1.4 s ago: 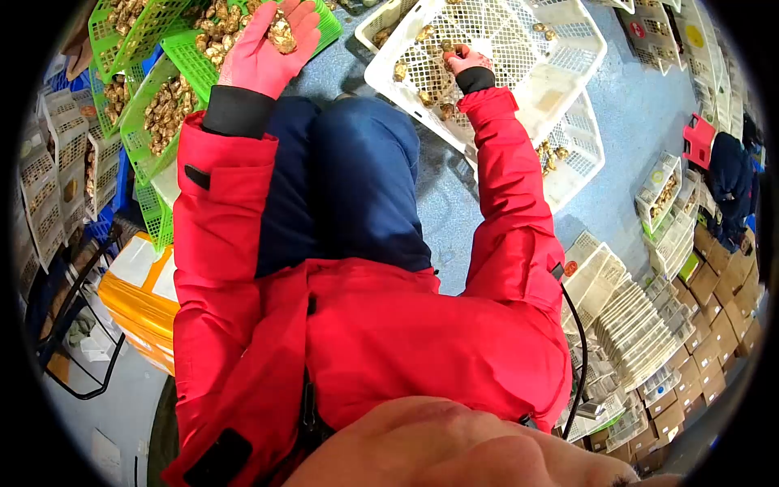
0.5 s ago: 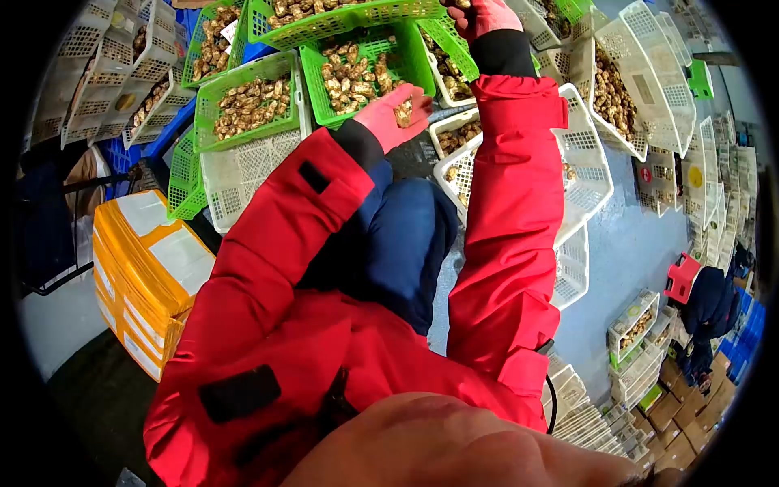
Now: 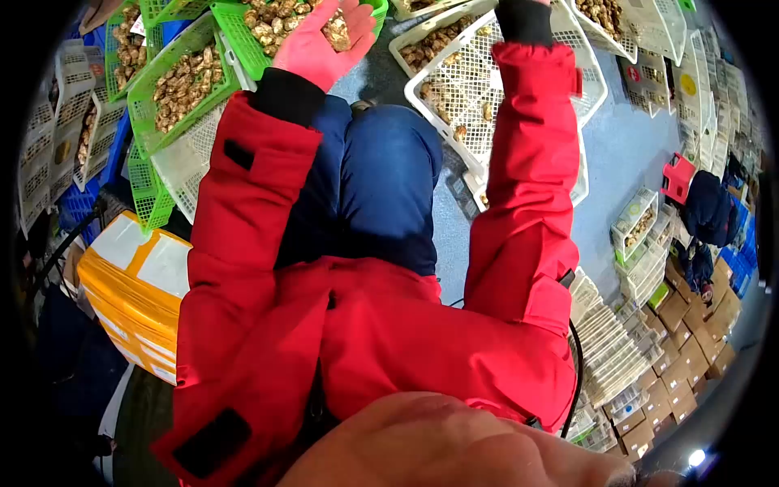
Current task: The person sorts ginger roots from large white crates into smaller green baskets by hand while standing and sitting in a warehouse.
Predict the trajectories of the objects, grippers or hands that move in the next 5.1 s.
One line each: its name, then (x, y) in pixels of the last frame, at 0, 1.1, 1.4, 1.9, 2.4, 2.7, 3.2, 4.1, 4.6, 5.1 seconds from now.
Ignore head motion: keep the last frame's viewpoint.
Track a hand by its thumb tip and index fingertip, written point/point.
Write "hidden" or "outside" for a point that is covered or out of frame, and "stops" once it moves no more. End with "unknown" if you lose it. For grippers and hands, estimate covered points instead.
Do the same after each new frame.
small pale ginger piece: (452, 58) (452, 58) (452, 58) (494, 65) hidden hidden hidden hidden hidden hidden
small pale ginger piece: (443, 116) (443, 116) (443, 116) (443, 116) (443, 116) (439, 106) (481, 89) (490, 92) (561, 42) hidden

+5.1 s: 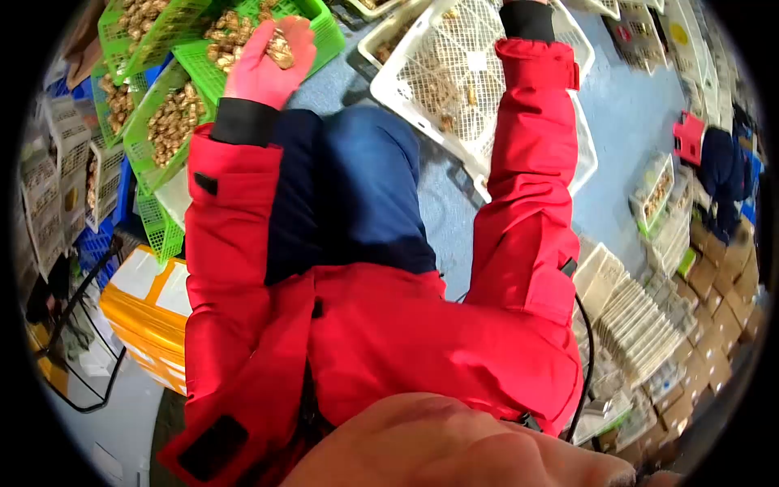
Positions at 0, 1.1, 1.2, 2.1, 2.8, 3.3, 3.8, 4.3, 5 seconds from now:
large knobby ginger root: hidden (282, 51) (282, 53) (292, 48) (292, 50) (291, 50) (293, 53) (287, 52) (329, 25)
small brown ginger piece: (446, 123) hidden hidden (445, 79) (449, 79) (453, 71) (431, 65) hidden hidden
small round ginger piece: (530, 39) (530, 39) (530, 39) (530, 39) (530, 39) (530, 39) (530, 39) (530, 39) (542, 22)

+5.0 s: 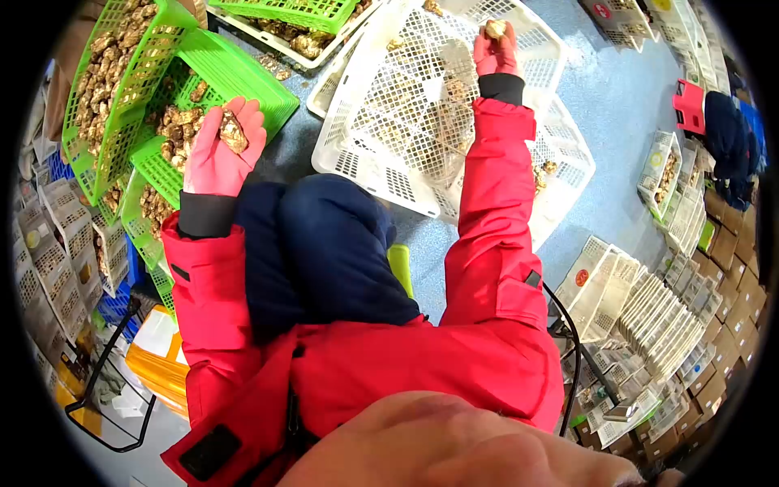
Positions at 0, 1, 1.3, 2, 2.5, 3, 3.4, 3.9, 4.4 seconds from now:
large knobby ginger root: (232, 131) (221, 147) (225, 143) (231, 134) (221, 144) stops
small round ginger piece: (495, 28) (417, 75) hidden hidden hidden hidden hidden hidden hidden
small round ginger piece: (494, 64) (494, 64) (485, 39) (449, 31) (401, 55) hidden hidden hidden hidden
small yellowish ginger piece: (394, 45) (394, 45) (394, 45) (394, 45) (394, 45) (393, 44) (409, 55) (425, 57) (417, 57)
left hand: (212, 118)/(240, 101) (202, 132)/(228, 114) (204, 128)/(230, 112) (211, 120)/(237, 104) (200, 128)/(227, 113) stops
right hand: (504, 39)/(506, 25) (425, 70)/(421, 55) (496, 21)/(502, 28) (462, 32)/(445, 17) (422, 47)/(412, 31) (394, 48)/(398, 38) (420, 58)/(407, 54) (414, 59)/(400, 52) (412, 64)/(406, 43)

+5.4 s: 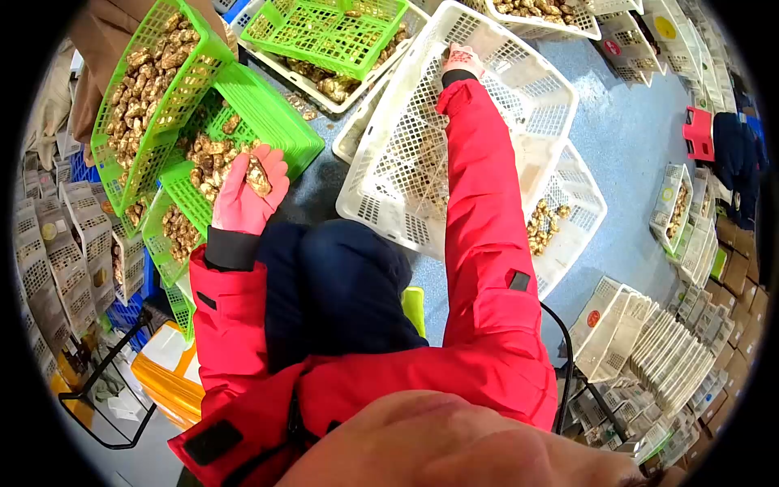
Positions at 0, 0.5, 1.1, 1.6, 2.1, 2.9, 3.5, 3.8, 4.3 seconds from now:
large knobby ginger root: (258, 177) (259, 176) (258, 183) (240, 201) (240, 201) (255, 241) (293, 232) (322, 254) (252, 282)
large white perforated crate: (456, 134) (456, 134) (456, 134) (456, 134) (456, 134) (456, 134) (456, 134) (445, 165) (577, 161)
small oval brown ginger piece: (447, 54) (452, 54) (449, 87) (114, 113) (201, 222) hidden hidden hidden hidden
left hand: (238, 161)/(265, 148) (240, 159)/(265, 147) (242, 164)/(263, 154) (213, 185)/(238, 167) (197, 191)/(228, 175) (225, 235)/(253, 216) (268, 228)/(288, 205) (307, 253)/(323, 213) (282, 293)/(280, 263)
right hand: (447, 57)/(455, 50) (451, 54)/(456, 48) (449, 94)/(447, 62) (159, 83)/(163, 35) (233, 206)/(224, 169) (268, 279)/(263, 226) (502, 290)/(484, 285) (499, 230)/(512, 219) (560, 257)/(561, 253)

